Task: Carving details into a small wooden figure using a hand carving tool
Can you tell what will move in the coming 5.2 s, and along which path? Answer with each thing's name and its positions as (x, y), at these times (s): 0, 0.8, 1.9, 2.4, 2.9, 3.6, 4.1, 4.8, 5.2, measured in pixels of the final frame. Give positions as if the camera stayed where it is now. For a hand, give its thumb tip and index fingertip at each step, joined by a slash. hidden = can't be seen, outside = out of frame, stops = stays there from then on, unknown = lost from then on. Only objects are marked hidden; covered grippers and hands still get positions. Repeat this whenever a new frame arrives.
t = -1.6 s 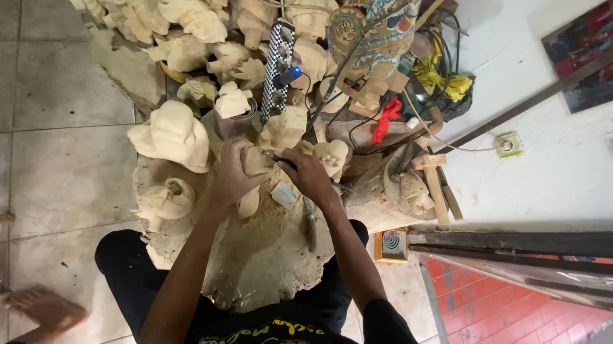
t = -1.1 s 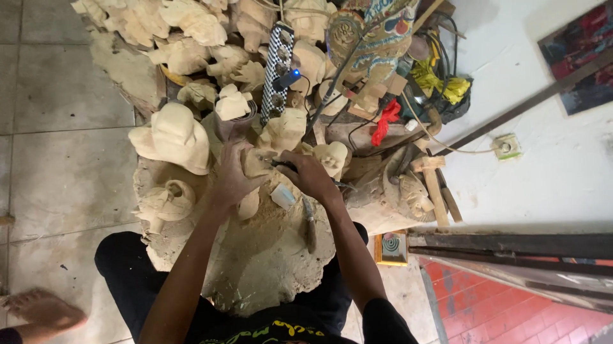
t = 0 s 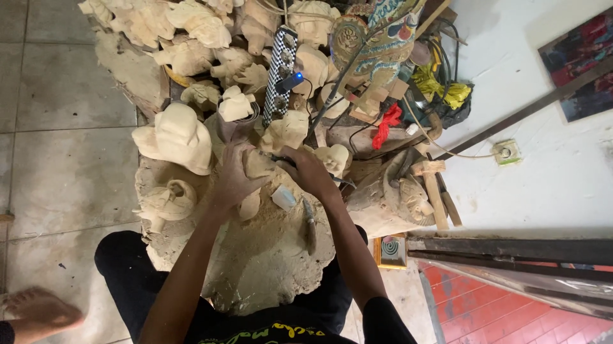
black-handled carving tool: (284, 160) (286, 165) (288, 171) (291, 173) (291, 171) (292, 171) (293, 166) (287, 175) (290, 170)
right hand: (275, 163)/(280, 163) (276, 169)/(280, 168) (277, 172)/(277, 168) (282, 174)/(282, 174) (278, 171)/(280, 169) (283, 174)/(285, 173) (282, 168)/(283, 167) (276, 176)/(281, 177) (283, 171)/(286, 173)

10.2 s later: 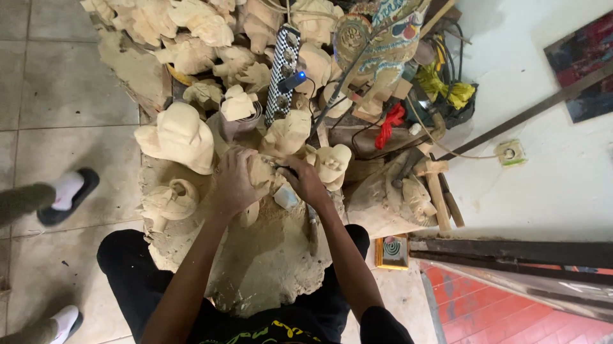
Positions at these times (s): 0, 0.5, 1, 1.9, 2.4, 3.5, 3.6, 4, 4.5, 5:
black-handled carving tool: (288, 169) (287, 165) (287, 165) (287, 162) (286, 165) (282, 160) (283, 162) (286, 156) (287, 162) (288, 165)

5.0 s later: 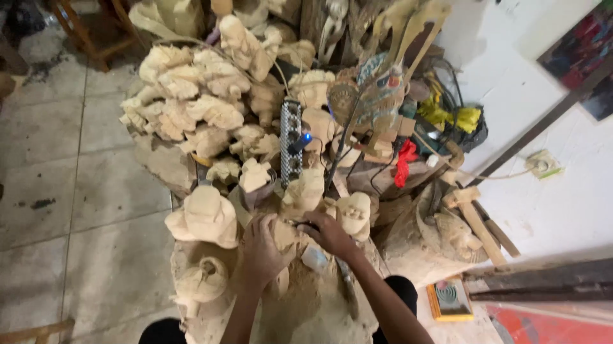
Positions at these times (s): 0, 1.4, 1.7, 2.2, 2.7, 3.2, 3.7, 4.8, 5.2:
black-handled carving tool: (306, 224) (311, 234) (311, 239) (307, 242) (303, 237) (302, 243) (313, 234) (305, 241) (306, 240)
right hand: (298, 226)/(295, 223) (299, 237)/(295, 230) (301, 241)/(304, 246) (300, 243)/(296, 241) (301, 239)/(296, 229) (300, 244)/(295, 235) (309, 231)/(306, 226) (304, 244)/(299, 238) (303, 242)/(304, 240)

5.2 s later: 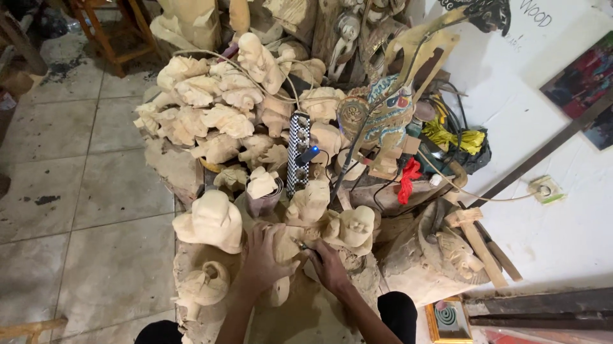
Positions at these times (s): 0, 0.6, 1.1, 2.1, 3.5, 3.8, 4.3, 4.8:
black-handled carving tool: (309, 249) (307, 250) (312, 248) (315, 250) (309, 248) (306, 236) (306, 235) (313, 245)
right hand: (307, 251)/(307, 250) (304, 252)/(303, 250) (306, 250)/(305, 251) (306, 252)/(311, 258) (299, 252)/(302, 254) (299, 237)/(303, 243) (298, 237)/(301, 241) (306, 248)/(301, 245)

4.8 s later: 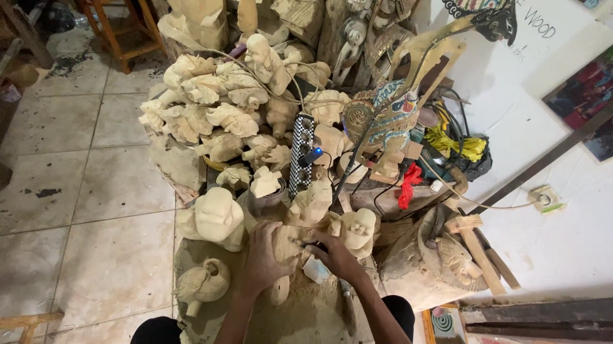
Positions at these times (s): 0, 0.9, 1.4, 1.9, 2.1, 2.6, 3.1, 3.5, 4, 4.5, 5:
black-handled carving tool: (315, 245) (314, 255) (307, 255) (306, 257) (306, 255) (306, 258) (305, 261) (306, 264) (305, 257) (303, 261) (305, 264)
left hand: (296, 259)/(279, 224) (299, 276)/(281, 223) (292, 275)/(279, 220) stops
right hand: (308, 247)/(303, 245) (306, 257)/(306, 259) (302, 258)/(300, 253) (302, 258)/(300, 254) (302, 258)/(301, 253) (301, 259)/(299, 256) (301, 263)/(298, 256) (301, 266)/(299, 262) (300, 259)/(296, 255) (298, 262)/(294, 262) (296, 267)/(299, 267)

